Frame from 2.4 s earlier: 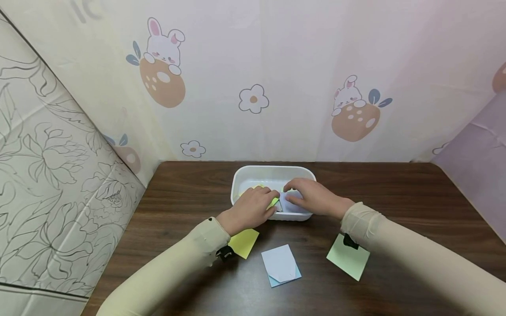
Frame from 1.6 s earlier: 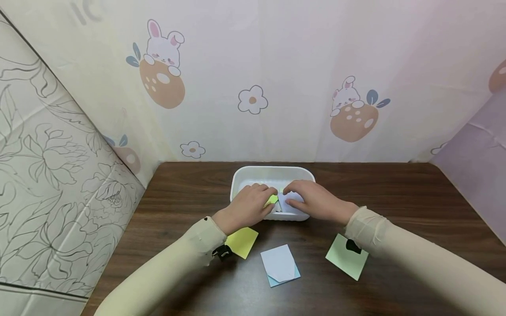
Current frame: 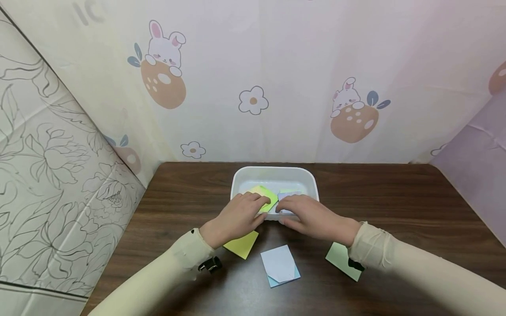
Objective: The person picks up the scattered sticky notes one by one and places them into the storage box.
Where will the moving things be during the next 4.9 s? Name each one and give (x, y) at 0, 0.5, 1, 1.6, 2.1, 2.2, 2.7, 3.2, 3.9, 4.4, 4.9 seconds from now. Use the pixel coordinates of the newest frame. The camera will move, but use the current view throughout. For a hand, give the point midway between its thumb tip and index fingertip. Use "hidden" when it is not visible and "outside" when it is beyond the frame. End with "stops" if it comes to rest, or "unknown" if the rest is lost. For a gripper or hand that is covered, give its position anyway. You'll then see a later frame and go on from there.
left hand: (276, 209) (272, 213) (269, 222) (265, 233) (257, 238) (256, 239) (255, 243) (253, 242) (250, 233) (251, 230) (252, 226)
right hand: (285, 219) (282, 226) (281, 233) (280, 241) (279, 246) (278, 246) (278, 247) (277, 246) (275, 244) stops

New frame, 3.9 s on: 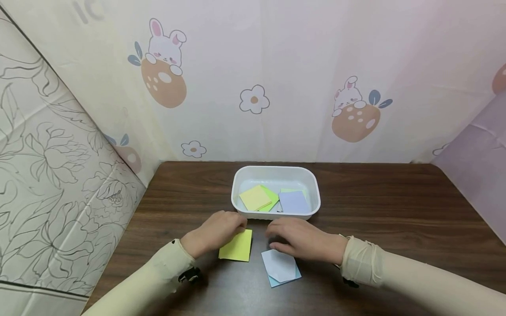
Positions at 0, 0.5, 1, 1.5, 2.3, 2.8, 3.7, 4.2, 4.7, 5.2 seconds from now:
bright yellow sticky note pad: (236, 245) (237, 241) (240, 237) (241, 234) (244, 223) (245, 213) (249, 199) (250, 193) (252, 190) (255, 195)
left hand: (251, 232) (252, 230) (253, 226) (255, 223) (255, 212) (256, 202) (258, 186) (258, 179) (260, 176) (263, 184)
right hand: (276, 244) (276, 243) (276, 241) (277, 238) (280, 232) (280, 226) (283, 214) stops

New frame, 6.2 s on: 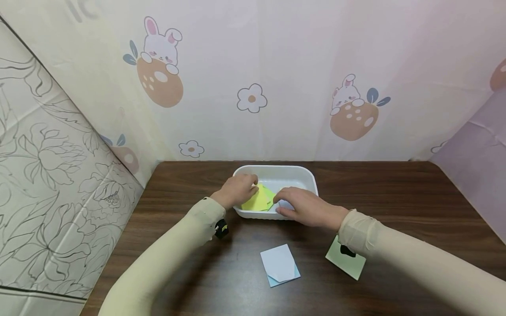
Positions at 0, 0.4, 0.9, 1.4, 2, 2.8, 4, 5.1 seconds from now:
left hand: (265, 187) (265, 188) (265, 188) (265, 191) (265, 189) (271, 190) (288, 200) (303, 213)
right hand: (283, 208) (281, 204) (280, 203) (281, 204) (284, 203) (290, 202) (296, 207) (315, 210)

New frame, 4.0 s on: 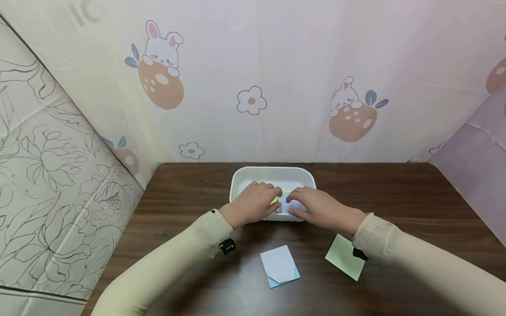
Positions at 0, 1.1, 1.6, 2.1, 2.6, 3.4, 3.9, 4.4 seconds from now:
left hand: (288, 201) (302, 213) (307, 220) (314, 228) (315, 244) (316, 255) (318, 257) (320, 258)
right hand: (296, 207) (314, 211) (328, 208) (338, 221) (343, 238) (348, 248) (349, 249) (347, 238)

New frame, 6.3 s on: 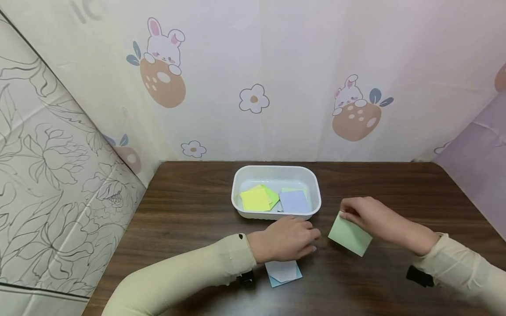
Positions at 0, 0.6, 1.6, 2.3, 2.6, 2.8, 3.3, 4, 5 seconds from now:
pale green sticky note pad: (350, 233) (346, 229) (336, 218) (325, 213) (321, 210) (318, 207) (311, 203) (303, 195) (299, 199)
left hand: (324, 246) (316, 241) (311, 229) (304, 221) (302, 219) (300, 217) (296, 212) (291, 205) (288, 205)
right hand: (351, 218) (347, 215) (335, 203) (325, 197) (322, 195) (320, 194) (314, 189) (305, 181) (300, 190)

